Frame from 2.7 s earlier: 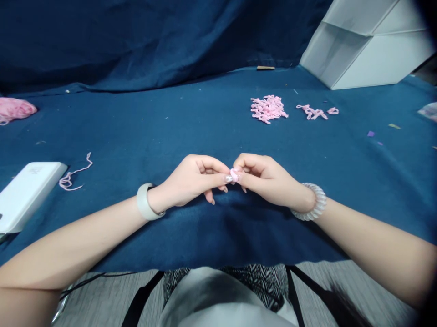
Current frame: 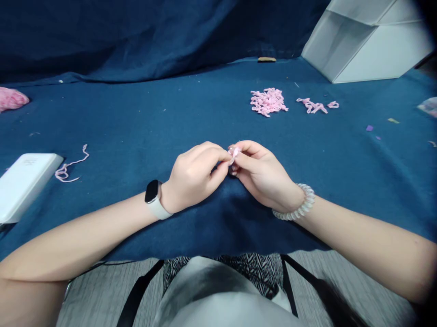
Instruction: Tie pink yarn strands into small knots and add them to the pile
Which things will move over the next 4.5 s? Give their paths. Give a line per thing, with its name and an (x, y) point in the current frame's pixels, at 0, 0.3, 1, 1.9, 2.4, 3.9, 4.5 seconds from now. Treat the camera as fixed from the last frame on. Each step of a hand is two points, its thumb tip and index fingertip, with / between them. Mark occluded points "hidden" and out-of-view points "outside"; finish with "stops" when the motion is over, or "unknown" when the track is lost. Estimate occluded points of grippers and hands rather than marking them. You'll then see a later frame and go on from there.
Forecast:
right hand: (230, 152)/(233, 153) (230, 154)/(233, 157) (233, 161)/(231, 164) (230, 165)/(229, 170) (227, 162)/(230, 167) (229, 156)/(232, 163) (232, 173)/(228, 164)

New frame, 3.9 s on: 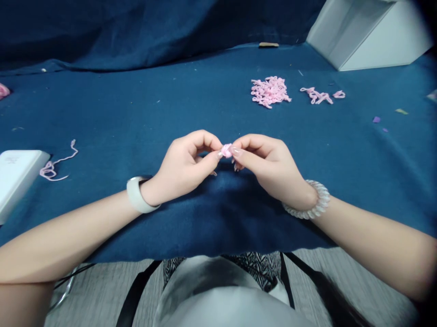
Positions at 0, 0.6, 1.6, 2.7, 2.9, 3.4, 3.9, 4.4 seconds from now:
small pink yarn knot: (227, 151) (229, 156) (234, 156) (233, 156) (232, 158) (229, 159) stops
left hand: (226, 154)/(221, 155) (227, 159)/(221, 160) (230, 159)/(224, 163) (221, 148)/(231, 151) (235, 167)/(234, 167) (233, 168)/(225, 171) (234, 165)/(230, 167) (231, 163)/(230, 170)
right hand: (229, 151)/(232, 159) (232, 171)/(227, 160) (236, 150)/(244, 157) (243, 145)/(245, 153) (238, 150)/(242, 158) (233, 146)/(237, 161) (229, 155)/(236, 164) (227, 155)/(236, 166)

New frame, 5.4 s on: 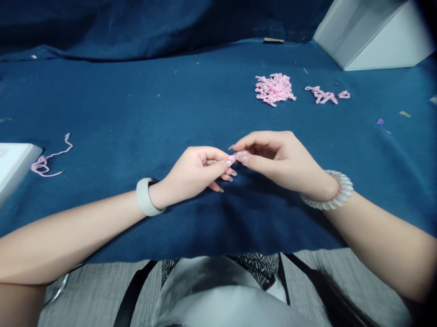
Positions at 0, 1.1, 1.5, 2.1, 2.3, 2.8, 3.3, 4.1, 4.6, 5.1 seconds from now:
left hand: (237, 162)/(235, 166) (238, 163)/(235, 168) (237, 165)/(235, 170) (230, 157)/(230, 162) (234, 160)/(232, 167) (235, 165)/(228, 171) (236, 165)/(227, 171) (235, 159)/(227, 166) (231, 155)/(225, 164) (229, 154)/(222, 162)
right hand: (238, 158)/(233, 158) (236, 162)/(228, 165) (236, 161)/(228, 165) (244, 141)/(235, 148) (235, 148)/(242, 167) (232, 158)/(242, 170) (233, 153)/(243, 175) (228, 170)/(235, 176) (234, 156)/(239, 169) (236, 148)/(241, 166)

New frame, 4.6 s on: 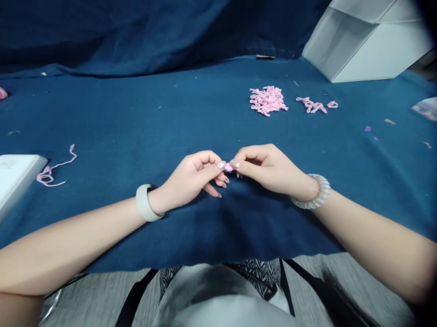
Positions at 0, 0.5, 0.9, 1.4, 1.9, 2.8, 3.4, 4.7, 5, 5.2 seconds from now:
small pink yarn knot: (229, 167) (229, 166) (230, 165) (227, 164) (229, 169) (226, 168) (226, 170) (281, 115) stops
right hand: (230, 164)/(236, 176) (232, 157)/(238, 173) (230, 166)/(234, 173) (228, 167)/(236, 176) (231, 158)/(241, 178) (225, 170)/(230, 178) (224, 173)/(229, 179) (300, 98)/(301, 94) (289, 106)/(283, 112) (284, 110)/(284, 109)

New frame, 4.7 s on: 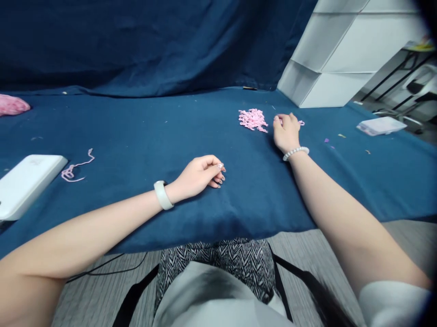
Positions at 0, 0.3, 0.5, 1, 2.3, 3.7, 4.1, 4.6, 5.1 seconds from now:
pink yarn strand: (74, 167) (74, 167) (74, 167) (74, 167) (90, 156) (237, 147) (219, 141) (207, 128) (221, 155)
left hand: (223, 166)/(222, 172) (222, 166)/(222, 173) (222, 166)/(222, 173) (223, 168)/(222, 174) (100, 158)/(81, 160) (223, 152)/(223, 160) (182, 142)/(179, 151) (174, 82)/(167, 109) (212, 156)/(212, 165)
right hand: (275, 118)/(276, 115) (268, 123)/(265, 128) (265, 126)/(265, 125) (257, 132)/(264, 126) (254, 136)/(261, 127) (256, 124)/(259, 131) (263, 120)/(267, 128) (232, 137)/(233, 145) (235, 163)/(235, 166)

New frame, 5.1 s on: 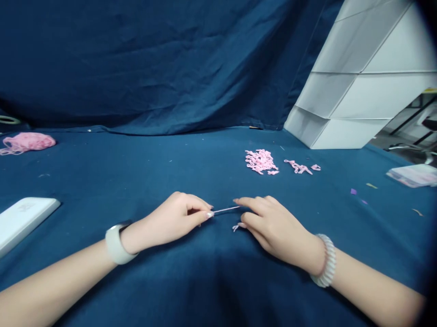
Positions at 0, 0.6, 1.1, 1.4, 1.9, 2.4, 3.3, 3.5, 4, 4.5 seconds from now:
pink yarn strand: (226, 210) (228, 211) (229, 208) (232, 212) (227, 238) (229, 233) stops
left hand: (215, 214)/(215, 222) (208, 222)/(200, 229) (208, 205)/(212, 209) (205, 190)/(210, 188) (232, 198)/(228, 198) (228, 198)/(223, 200) (230, 202)/(229, 203) (230, 200)/(233, 204) (233, 203)/(239, 209) (231, 205)/(228, 209)
right hand: (243, 223)/(244, 225) (250, 215)/(255, 222) (259, 202)/(257, 211) (280, 181)/(281, 191) (233, 189)/(235, 203) (234, 191)/(236, 208) (232, 191)/(237, 209) (230, 194)/(234, 211) (226, 200)/(235, 214) (223, 204)/(233, 214)

